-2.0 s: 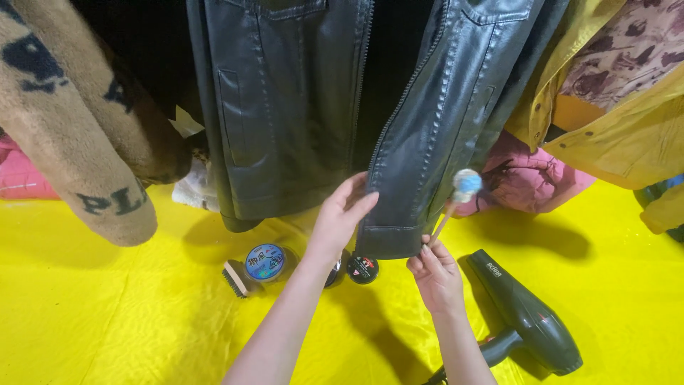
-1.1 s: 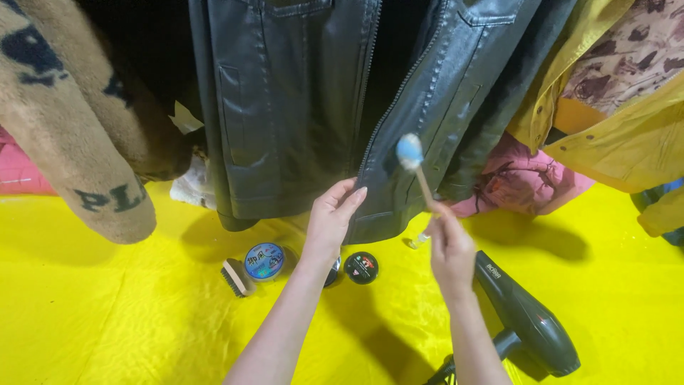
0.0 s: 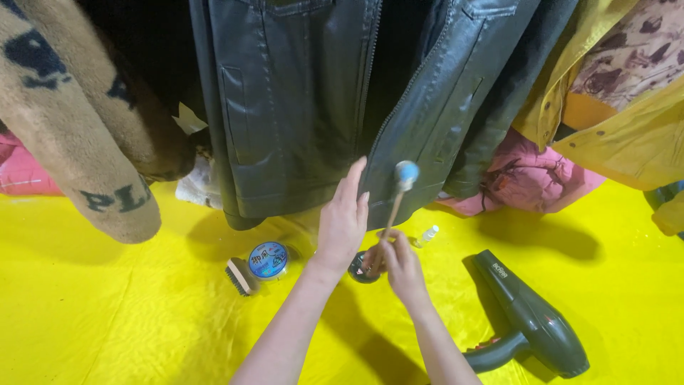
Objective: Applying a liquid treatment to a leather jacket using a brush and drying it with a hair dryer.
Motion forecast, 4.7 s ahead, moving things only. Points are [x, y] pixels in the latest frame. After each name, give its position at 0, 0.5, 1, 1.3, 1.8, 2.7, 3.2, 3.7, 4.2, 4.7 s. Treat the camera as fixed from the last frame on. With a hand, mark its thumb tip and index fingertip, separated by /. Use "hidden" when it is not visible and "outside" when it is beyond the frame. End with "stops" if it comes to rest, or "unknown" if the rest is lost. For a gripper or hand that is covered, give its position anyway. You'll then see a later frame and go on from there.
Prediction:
wooden-handled brush with blue and white head: [394, 209] [391, 206] [413, 189] [408, 188] [368, 225] [400, 221] [386, 193] [427, 126] [435, 156] [410, 206]
left hand: [364, 196]/[364, 160] [366, 200]/[369, 170] [363, 202]/[368, 173] [355, 200]/[365, 178] [354, 208]/[354, 173] [346, 212]/[348, 175] [349, 211]/[343, 176] [351, 211]/[337, 171] [354, 210]/[344, 187] [343, 208]/[340, 190]
right hand: [382, 243]/[376, 236] [382, 243]/[376, 233] [406, 225]/[396, 220] [403, 229]/[394, 224] [370, 265]/[367, 255] [401, 259]/[401, 246] [418, 214]/[414, 203] [453, 167]/[450, 155] [457, 190]/[452, 183] [440, 224]/[433, 217]

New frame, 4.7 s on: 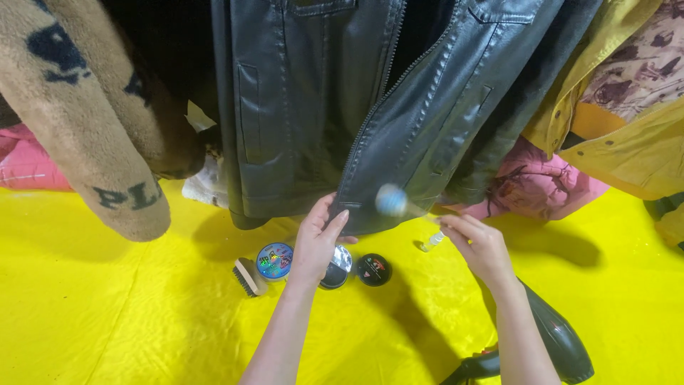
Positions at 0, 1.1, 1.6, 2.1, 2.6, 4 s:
wooden-handled brush with blue and white head: [417, 211] [398, 234] [404, 229] [397, 229] [398, 230] [374, 242]
left hand: [351, 212]/[348, 193] [343, 213]/[347, 197] [343, 215]/[346, 198] [336, 226]/[338, 201] [336, 228]/[339, 204] [343, 229]/[346, 208]
right hand: [447, 229]/[440, 222] [417, 253]/[411, 242] [407, 256]/[403, 248] [393, 265]/[394, 256] [390, 268]/[393, 259] [386, 275]/[383, 259]

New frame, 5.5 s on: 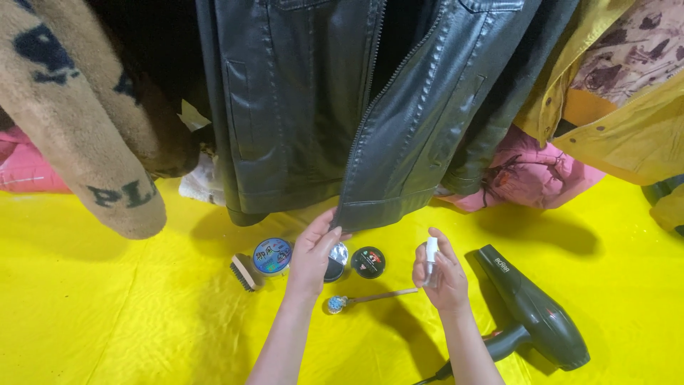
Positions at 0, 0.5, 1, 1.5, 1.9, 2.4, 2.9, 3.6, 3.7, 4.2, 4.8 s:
wooden-handled brush with blue and white head: [372, 297] [372, 297] [372, 297] [372, 297] [372, 297] [372, 297] [369, 302] [430, 229] [403, 231] [406, 208] [400, 241]
small spray bottle with white cap: [431, 260] [392, 230] [461, 173] [434, 229] [434, 227] [419, 240] stops
right hand: [439, 254]/[434, 228] [387, 233]/[380, 218] [455, 170]/[466, 151] [421, 233]/[431, 218] [424, 233]/[431, 217] [414, 252]/[419, 227] [395, 306]/[391, 298] [448, 254]/[447, 244] [434, 250]/[433, 240] [428, 232]/[423, 220] [408, 257]/[402, 249]

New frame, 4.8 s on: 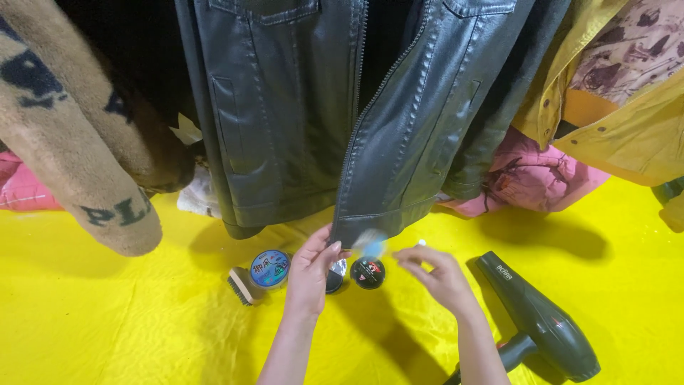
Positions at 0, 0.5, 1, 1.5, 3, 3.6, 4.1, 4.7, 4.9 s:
wooden-handled brush with blue and white head: [392, 255] [411, 221] [402, 224] [427, 165] [420, 132] [441, 159] [409, 208] [428, 196] [435, 173]
right hand: [404, 268]/[398, 259] [408, 256]/[400, 257] [410, 259]/[400, 247] [442, 207]/[445, 190] [456, 173]/[451, 151] [461, 198]/[456, 179] [443, 218]/[439, 206] [447, 214]/[443, 206] [451, 204]/[448, 185]

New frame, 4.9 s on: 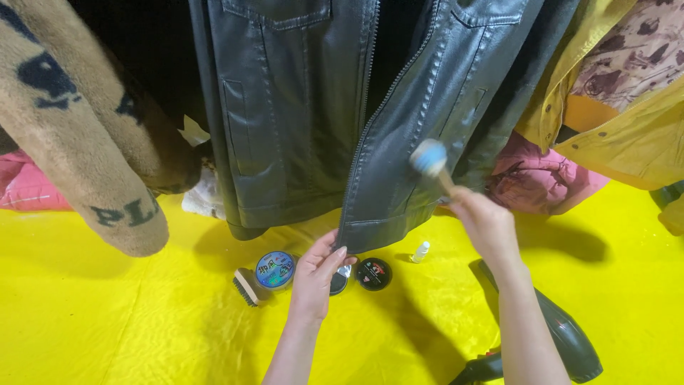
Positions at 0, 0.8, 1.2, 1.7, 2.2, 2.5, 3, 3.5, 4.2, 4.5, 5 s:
wooden-handled brush with blue and white head: [445, 180] [433, 164] [428, 155] [433, 154] [431, 195] [437, 192] [406, 255] [377, 332] [386, 354] stops
black hair dryer: [553, 324] [553, 324] [553, 324] [553, 324] [553, 324] [553, 324] [553, 324] [553, 324] [535, 314] [540, 299] [542, 318]
right hand: [457, 210]/[454, 191] [454, 196]/[450, 176] [455, 190]/[454, 161] [466, 188]/[461, 165] [457, 224]/[450, 210] [451, 218]/[446, 206] [420, 268]/[411, 264] [402, 338]/[396, 329] [506, 335]/[502, 326] [517, 341]/[516, 320] [501, 354]/[509, 334]

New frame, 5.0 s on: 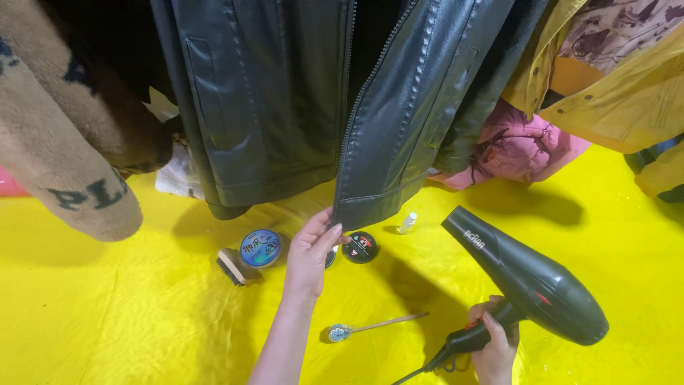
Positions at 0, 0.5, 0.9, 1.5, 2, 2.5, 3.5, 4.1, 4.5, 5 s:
black hair dryer: [529, 283] [527, 299] [515, 307] [595, 278] [560, 262] [526, 268] [579, 206] [577, 218] [575, 238] [547, 249]
right hand: [486, 319]/[494, 300] [473, 327]/[482, 308] [464, 336]/[476, 311] [503, 306]/[525, 285] [487, 294]/[495, 274] [475, 300]/[490, 263] [511, 253]/[527, 229] [514, 259]/[522, 239] [512, 276]/[521, 256] [502, 295]/[504, 268]

